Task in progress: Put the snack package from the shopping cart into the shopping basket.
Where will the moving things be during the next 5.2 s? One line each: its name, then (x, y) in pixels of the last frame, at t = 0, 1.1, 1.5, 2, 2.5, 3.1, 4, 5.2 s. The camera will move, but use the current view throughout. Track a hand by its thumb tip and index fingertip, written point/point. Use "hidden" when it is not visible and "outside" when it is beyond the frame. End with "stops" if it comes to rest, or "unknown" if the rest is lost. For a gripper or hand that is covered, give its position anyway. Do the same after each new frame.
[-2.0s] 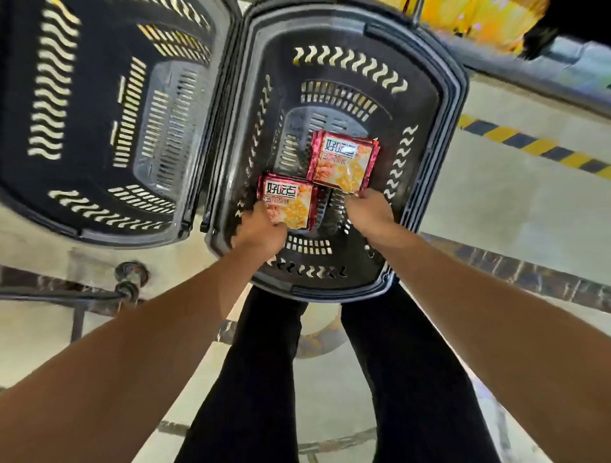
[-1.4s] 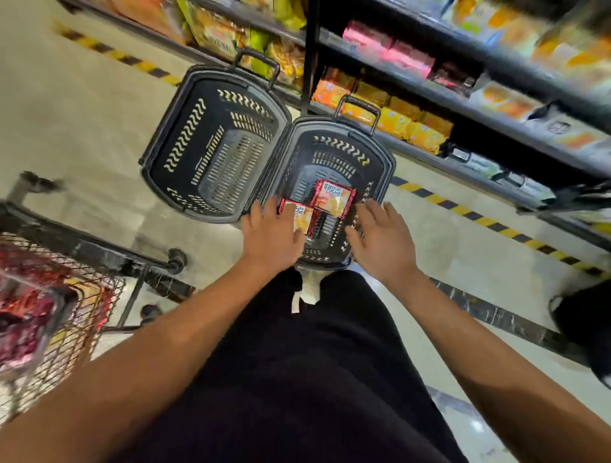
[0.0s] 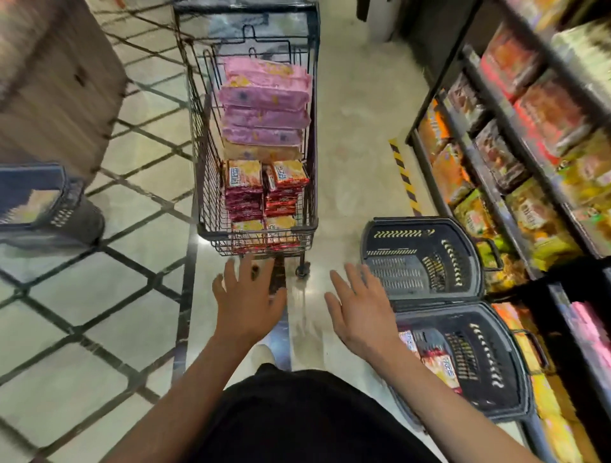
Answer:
orange-red biscuit packet: (248, 228) (248, 228) (248, 228) (249, 236) (246, 227) (236, 196) (281, 193) (416, 342)
orange-red biscuit packet: (281, 227) (281, 227) (281, 227) (280, 231) (280, 226) (279, 193) (327, 243) (461, 438)
left hand: (281, 289)/(268, 264) (241, 210)/(231, 201) (244, 229)/(232, 226) (252, 240)/(230, 238) (250, 229)/(243, 232) (233, 196)/(229, 202) (264, 181)/(271, 188) (417, 333)/(410, 322)
right hand: (329, 292)/(336, 280) (280, 212)/(290, 209) (286, 220)/(293, 219) (274, 226)/(297, 221) (280, 218)/(297, 216) (281, 195)/(297, 194) (326, 254)/(333, 260) (456, 455)/outside

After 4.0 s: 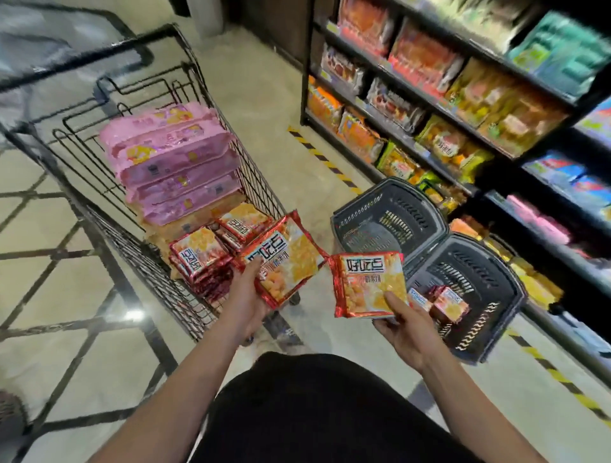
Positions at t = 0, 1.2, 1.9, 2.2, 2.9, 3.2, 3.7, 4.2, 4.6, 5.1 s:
orange-red biscuit packet: (282, 259) (474, 309) (463, 293) (438, 294) (415, 303) (427, 299) (440, 297) stops
orange-red biscuit packet: (370, 284) (537, 365) (505, 318) (474, 307) (445, 304) (455, 301) stops
left hand: (261, 260)/(265, 258) (471, 303)/(457, 297) (463, 289)/(448, 280) (441, 290)/(427, 284) (411, 299)/(404, 294) (424, 297)/(415, 289) (477, 290)/(464, 280) (532, 277)/(506, 254) (518, 283)/(479, 259) (433, 327)/(382, 304)
right hand: (382, 297)/(381, 294) (565, 380)/(562, 389) (514, 318)/(521, 321) (483, 304)/(487, 310) (455, 307)/(461, 312) (460, 308)/(467, 308) (519, 307)/(519, 304) (563, 283)/(548, 273) (550, 283)/(519, 259) (459, 312)/(429, 283)

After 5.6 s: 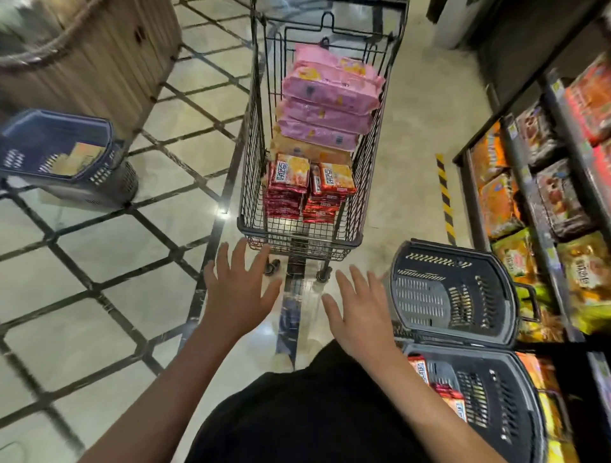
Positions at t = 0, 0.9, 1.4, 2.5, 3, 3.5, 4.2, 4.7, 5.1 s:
dark red biscuit packet: (290, 172) (290, 172) (293, 170) (278, 166) (272, 164) (301, 208) (395, 349) (441, 383) (447, 373)
orange-red biscuit packet: (336, 179) (336, 179) (333, 175) (323, 181) (339, 208) (353, 259) outside outside outside
left hand: (278, 279)/(262, 256) (296, 182)/(285, 167) (296, 181)/(269, 177) (275, 161)/(269, 167) (266, 167)/(269, 160) (290, 187)/(296, 197) (398, 336)/(397, 343) (462, 377)/(452, 378) (471, 370)/(463, 368)
right hand: (327, 295)/(340, 280) (324, 179)/(332, 173) (326, 176)/(343, 171) (329, 176)/(334, 182) (334, 211)/(340, 215) (348, 268)/(353, 265) outside outside outside

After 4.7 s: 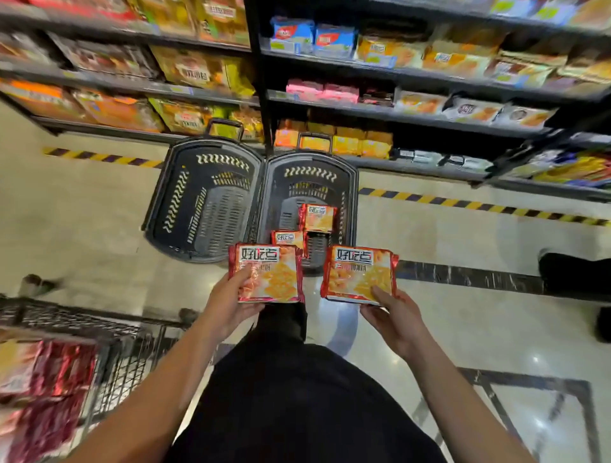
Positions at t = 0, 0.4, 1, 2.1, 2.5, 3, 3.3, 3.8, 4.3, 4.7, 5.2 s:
dark red biscuit packet: (266, 273) (269, 240) (291, 235) (289, 240) stops
orange-red biscuit packet: (359, 274) (341, 228) (321, 220) stops
left hand: (253, 268)/(257, 271) (262, 228)/(262, 233) (290, 229)/(288, 231) (287, 235)/(277, 229) (293, 219)/(285, 207) (294, 190)/(283, 166) (298, 206)/(277, 174) (232, 344)/(193, 320) outside outside outside
right hand: (370, 290)/(367, 285) (344, 231)/(346, 231) (321, 219)/(328, 221) (321, 217)/(328, 215) (320, 211)/(327, 207) (334, 202)/(343, 184) (337, 216)/(342, 191) (272, 316)/(263, 271) (108, 458)/(111, 401) outside outside

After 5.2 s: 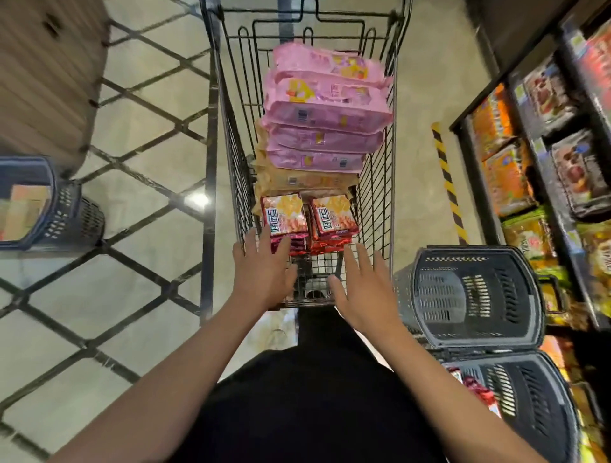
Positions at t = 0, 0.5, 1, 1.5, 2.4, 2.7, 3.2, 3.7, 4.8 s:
dark red biscuit packet: (284, 215) (284, 215) (283, 216) (290, 215) (281, 230) (285, 267) (338, 340) outside (527, 455)
dark red biscuit packet: (333, 215) (333, 215) (330, 215) (333, 228) (365, 249) (365, 302) (414, 420) outside outside
left hand: (293, 265)/(284, 235) (298, 230)/(283, 217) (293, 226)/(267, 230) (289, 227)/(282, 235) (276, 237)/(267, 232) (272, 266)/(267, 257) (327, 345)/(320, 308) outside (534, 456)/(521, 428)
right hand: (333, 275)/(348, 246) (334, 225)/(344, 208) (322, 213)/(348, 201) (330, 222)/(348, 208) (367, 263)/(379, 264) (367, 323)/(378, 318) (413, 456)/(425, 443) outside outside

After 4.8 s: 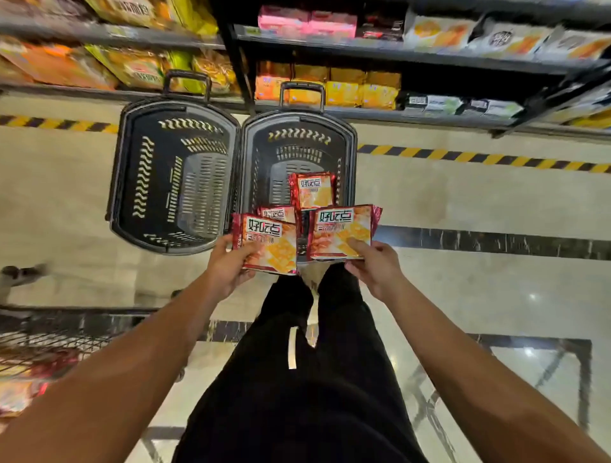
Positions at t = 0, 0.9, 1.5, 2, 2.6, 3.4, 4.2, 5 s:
dark red biscuit packet: (266, 243) (277, 223) stops
dark red biscuit packet: (343, 232) (312, 190) (313, 187) (307, 194) stops
left hand: (261, 244)/(245, 238) (264, 223)/(263, 222) (272, 229)/(253, 214) (254, 222)/(241, 200) (245, 290)/(201, 255) outside outside outside
right hand: (348, 242)/(352, 244) (313, 199)/(322, 197) (316, 205)/(330, 195) (322, 210)/(329, 189) (292, 286)/(287, 227) outside outside outside

